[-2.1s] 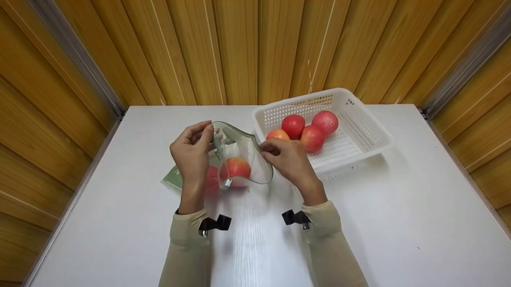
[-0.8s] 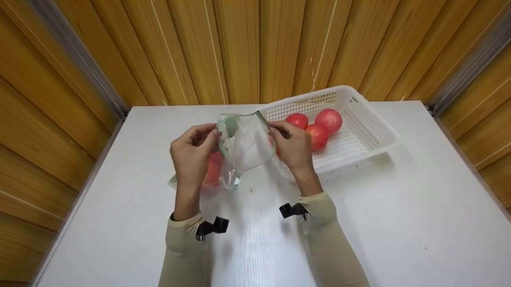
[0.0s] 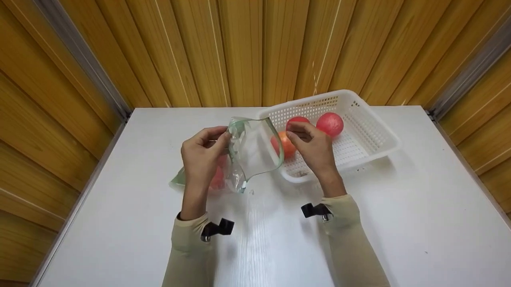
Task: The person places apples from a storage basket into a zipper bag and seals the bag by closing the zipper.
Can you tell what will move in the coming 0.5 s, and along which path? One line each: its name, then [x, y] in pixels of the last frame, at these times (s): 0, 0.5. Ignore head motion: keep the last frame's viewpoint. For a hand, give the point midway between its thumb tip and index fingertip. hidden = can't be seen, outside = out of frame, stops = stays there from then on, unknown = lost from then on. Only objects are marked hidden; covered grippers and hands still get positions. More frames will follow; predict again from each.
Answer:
right hand: [292, 132] [310, 126]

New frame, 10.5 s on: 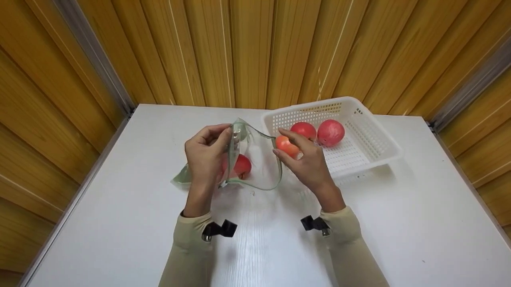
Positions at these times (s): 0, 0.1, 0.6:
right hand: [281, 145] [283, 144] [291, 140]

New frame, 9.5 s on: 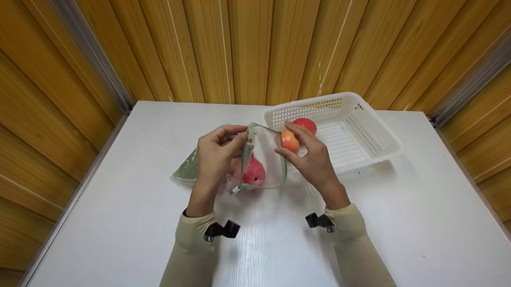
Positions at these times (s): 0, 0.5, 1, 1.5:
right hand: [285, 141] [288, 138] [289, 137] [293, 126]

